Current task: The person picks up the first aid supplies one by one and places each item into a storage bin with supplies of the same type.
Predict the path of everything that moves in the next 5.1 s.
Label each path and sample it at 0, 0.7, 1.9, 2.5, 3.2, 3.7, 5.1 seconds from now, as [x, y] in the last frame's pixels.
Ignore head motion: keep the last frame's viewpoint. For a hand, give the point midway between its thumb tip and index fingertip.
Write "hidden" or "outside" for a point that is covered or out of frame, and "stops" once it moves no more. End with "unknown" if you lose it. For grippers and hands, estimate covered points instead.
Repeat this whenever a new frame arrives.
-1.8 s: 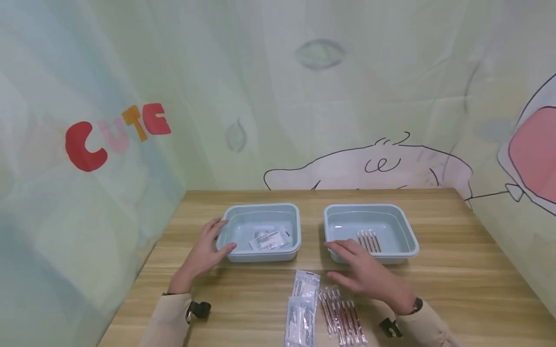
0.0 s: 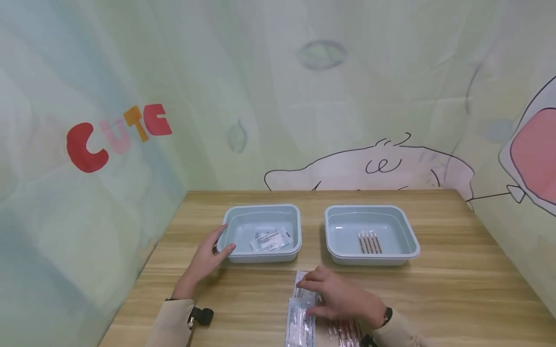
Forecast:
flat white medical packet: [301, 324] [301, 324] [302, 324] [304, 326] [298, 318] [292, 309] [277, 271]
right hand: [291, 297] [290, 308] [298, 310] [303, 307] [296, 296] [293, 287] [284, 257]

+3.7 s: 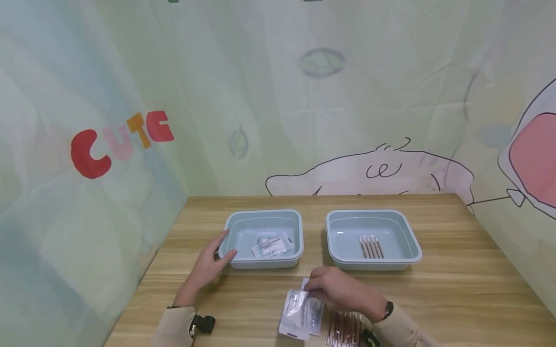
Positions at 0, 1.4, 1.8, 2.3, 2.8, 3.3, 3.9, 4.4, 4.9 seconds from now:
flat white medical packet: [295, 314] [280, 276] [277, 268] [273, 262] [270, 253] [267, 247] stops
right hand: [295, 292] [286, 262] [284, 256] [282, 252] [278, 245] [276, 242] [276, 240] [274, 233] [276, 234]

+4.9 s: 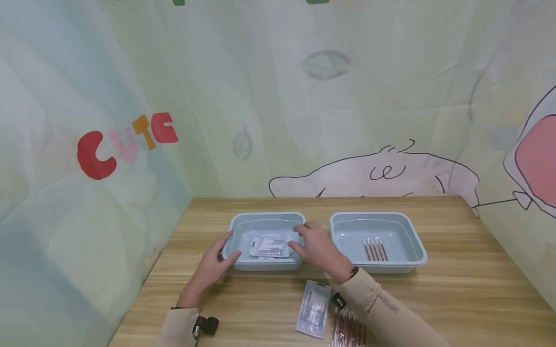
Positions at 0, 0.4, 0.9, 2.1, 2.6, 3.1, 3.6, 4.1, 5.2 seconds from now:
right hand: [280, 235] [281, 237] [287, 240] [295, 251] [296, 256] [295, 262] [295, 267] [297, 271] [296, 281]

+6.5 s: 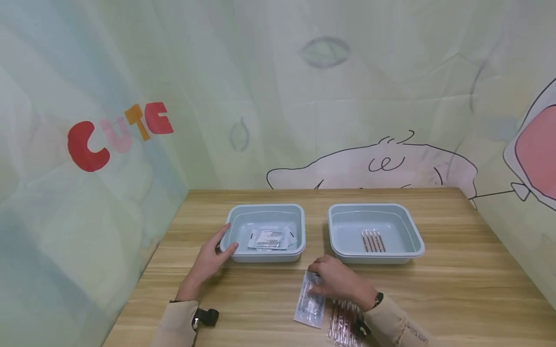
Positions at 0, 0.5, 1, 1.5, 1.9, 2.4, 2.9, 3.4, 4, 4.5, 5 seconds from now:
flat white medical packet: [311, 300] [313, 301] [314, 302] [315, 303] [315, 303] [315, 302] [312, 301] [307, 299] [304, 295] [300, 287] [296, 281]
right hand: [298, 280] [300, 285] [302, 285] [302, 286] [302, 285] [302, 283] [300, 283] [297, 279] [295, 275] [293, 267] [293, 261]

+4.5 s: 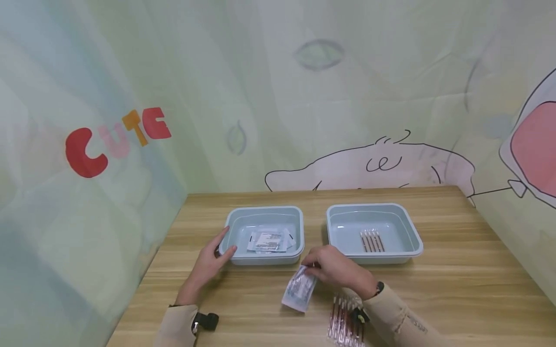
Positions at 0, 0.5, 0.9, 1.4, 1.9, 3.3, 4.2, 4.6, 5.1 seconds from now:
flat white medical packet: [300, 288] [295, 283] [293, 279] [290, 273] [288, 264] [287, 258] [284, 253] [282, 250] [280, 247]
right hand: [293, 269] [292, 262] [292, 260] [291, 256] [291, 251] [290, 245] [288, 242] stops

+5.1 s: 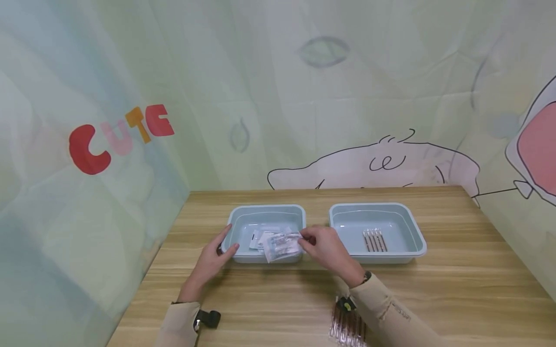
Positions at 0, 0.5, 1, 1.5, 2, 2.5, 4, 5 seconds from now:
flat white medical packet: [282, 246] [283, 241] [280, 239] [263, 244] stops
right hand: [288, 239] [289, 235] [286, 232] [281, 233] [286, 233] [299, 229] [336, 219] [378, 214]

